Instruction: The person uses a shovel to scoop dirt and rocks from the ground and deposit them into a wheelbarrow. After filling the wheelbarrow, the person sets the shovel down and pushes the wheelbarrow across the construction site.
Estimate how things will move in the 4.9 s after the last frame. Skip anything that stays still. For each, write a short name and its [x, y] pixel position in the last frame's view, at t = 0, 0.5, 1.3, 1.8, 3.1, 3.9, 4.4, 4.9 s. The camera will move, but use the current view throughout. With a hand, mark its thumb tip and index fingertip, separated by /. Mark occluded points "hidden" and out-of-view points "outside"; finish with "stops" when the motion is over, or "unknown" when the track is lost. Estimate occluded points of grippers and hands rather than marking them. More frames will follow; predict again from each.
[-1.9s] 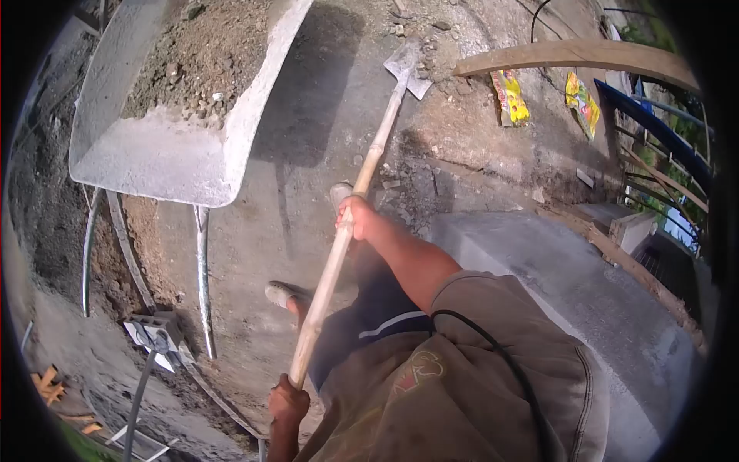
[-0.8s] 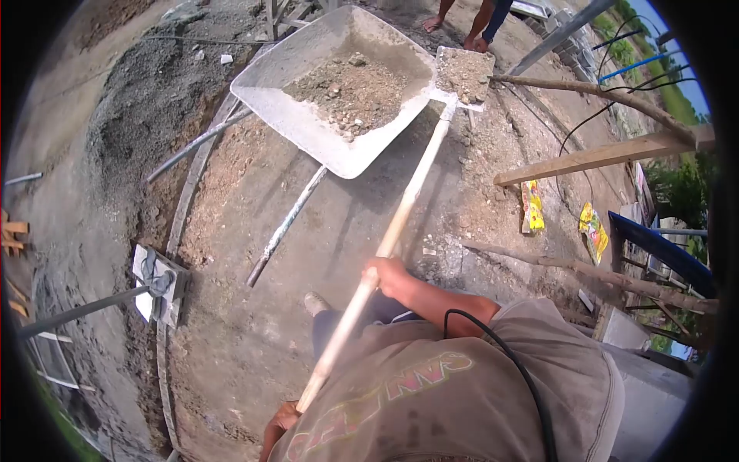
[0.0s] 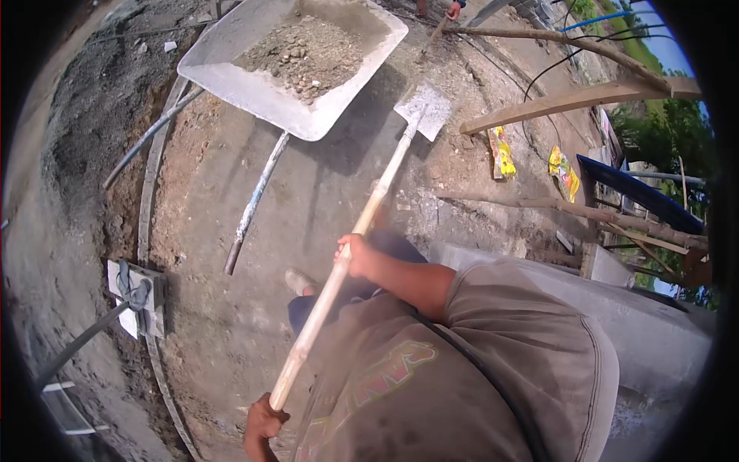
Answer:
shovel with bamboo handle: [361, 228] [424, 146] [406, 158] [399, 164] [441, 142] [400, 164] [425, 146] [442, 91]
left hand: [288, 416]/[275, 405] [382, 275]/[367, 269] [364, 327]/[336, 324] [344, 322]/[324, 312] [438, 294]/[422, 300] [400, 394]/[389, 392] [412, 350]/[381, 341] [463, 171]/[452, 160]
right hand: [339, 242]/[341, 244] [403, 158]/[406, 161] [382, 180]/[384, 183] [375, 184]/[377, 186] [432, 151]/[433, 153] [406, 175]/[403, 171] [406, 161]/[411, 163] [423, 98]/[427, 101]

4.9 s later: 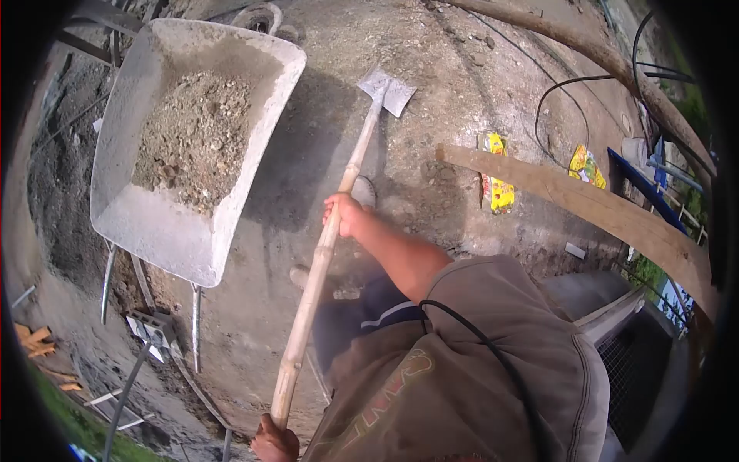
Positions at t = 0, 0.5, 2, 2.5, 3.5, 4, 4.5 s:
shovel with bamboo handle: [337, 214] [361, 195] [282, 320] [288, 331] [273, 279] [323, 314] [321, 286]
left hand: [281, 429]/[271, 423] [307, 391]/[297, 382] [270, 453]/[265, 448] [196, 440]/[189, 435] [130, 382]/[127, 375] [185, 416]/[181, 411] [176, 405]/[172, 398]
right hand: [327, 202]/[331, 206] [355, 178]/[358, 181] [264, 358]/[266, 355] [281, 318]/[283, 319] [267, 265]/[267, 270] [317, 295]/[319, 297] [310, 271]/[311, 275]

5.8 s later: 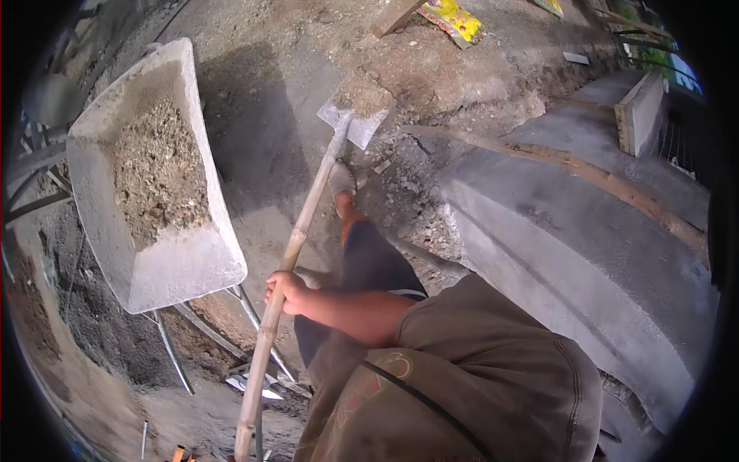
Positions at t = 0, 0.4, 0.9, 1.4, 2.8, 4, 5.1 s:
shovel with bamboo handle: [291, 254] [341, 186] [335, 231] [367, 167] [303, 342] [382, 176] [365, 235]
left hand: [250, 458]/[234, 449] [272, 374]/[264, 366] [283, 420]/[277, 414] [316, 330]/[307, 321] [364, 442]/[361, 436] [344, 388]/[327, 379] [302, 400]/[296, 396]
right hand: [267, 279]/[272, 281] [338, 167]/[342, 172] [323, 239]/[327, 241] [374, 134]/[377, 137] [299, 377]/[301, 372] [367, 171]/[372, 175] [351, 243]/[354, 246]

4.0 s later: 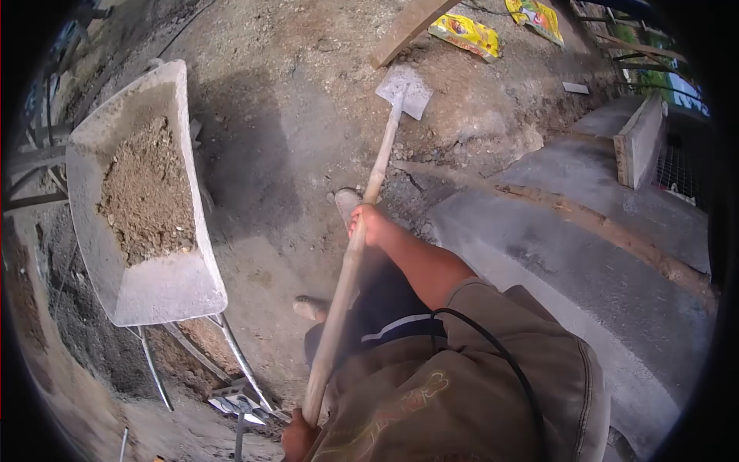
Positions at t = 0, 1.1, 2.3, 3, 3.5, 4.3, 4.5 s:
shovel with bamboo handle: [365, 217] [347, 275] [255, 357] [317, 228] [219, 149] [330, 146] [347, 152]
left hand: [316, 426]/[299, 416] [277, 431]/[271, 426] outside [156, 406]/[146, 395] unknown
right hand: [352, 211]/[356, 214] [333, 282]/[336, 285] [252, 417]/[253, 414] [321, 194]/[325, 202] [195, 141]/[199, 146] [323, 144]/[325, 147] [334, 147]/[336, 151]

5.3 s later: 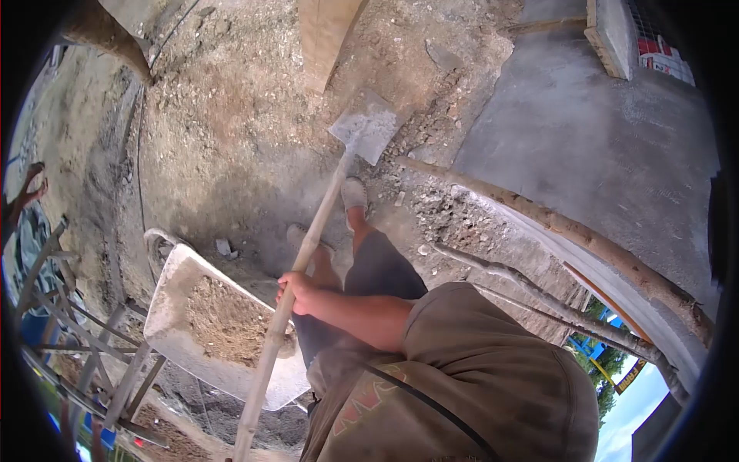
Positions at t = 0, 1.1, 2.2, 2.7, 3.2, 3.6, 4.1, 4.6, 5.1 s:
shovel with bamboo handle: [299, 266] [336, 267] hidden [472, 317] [443, 342] [433, 395] [454, 349] [459, 379] [451, 377]
left hand: [251, 457]/[241, 448] [261, 427]/[256, 418] unknown
right hand: [295, 253]/[301, 256] [324, 262]/[329, 261] unknown

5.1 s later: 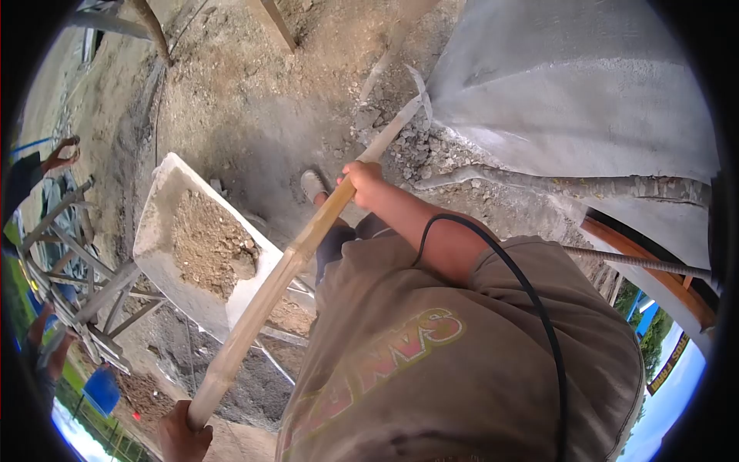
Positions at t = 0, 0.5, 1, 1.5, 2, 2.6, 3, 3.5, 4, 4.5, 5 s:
shovel with bamboo handle: [337, 201] [274, 193] [319, 178] [256, 136] [267, 126] [274, 196] [317, 255] [348, 348] [397, 354] [422, 363] [430, 323]
left hand: [209, 431]/[191, 411] [140, 381]/[126, 365] [125, 302]/[119, 289] [67, 213]/[70, 199] [80, 187]/[83, 173] [112, 402]/[109, 386] [257, 440]/[245, 433] outside outside/[391, 461] [440, 450]/[431, 447] [476, 428]/[470, 428]
right hand: [343, 169]/[351, 167] [299, 172]/[307, 173] [353, 166]/[361, 171] [306, 137]/[311, 147] [316, 132]/[321, 136] [300, 177]/[305, 180] [334, 209]/[341, 209] [354, 283]/[357, 276] [391, 291]/[394, 287] [410, 311]/[413, 311] [428, 337]/[432, 335]

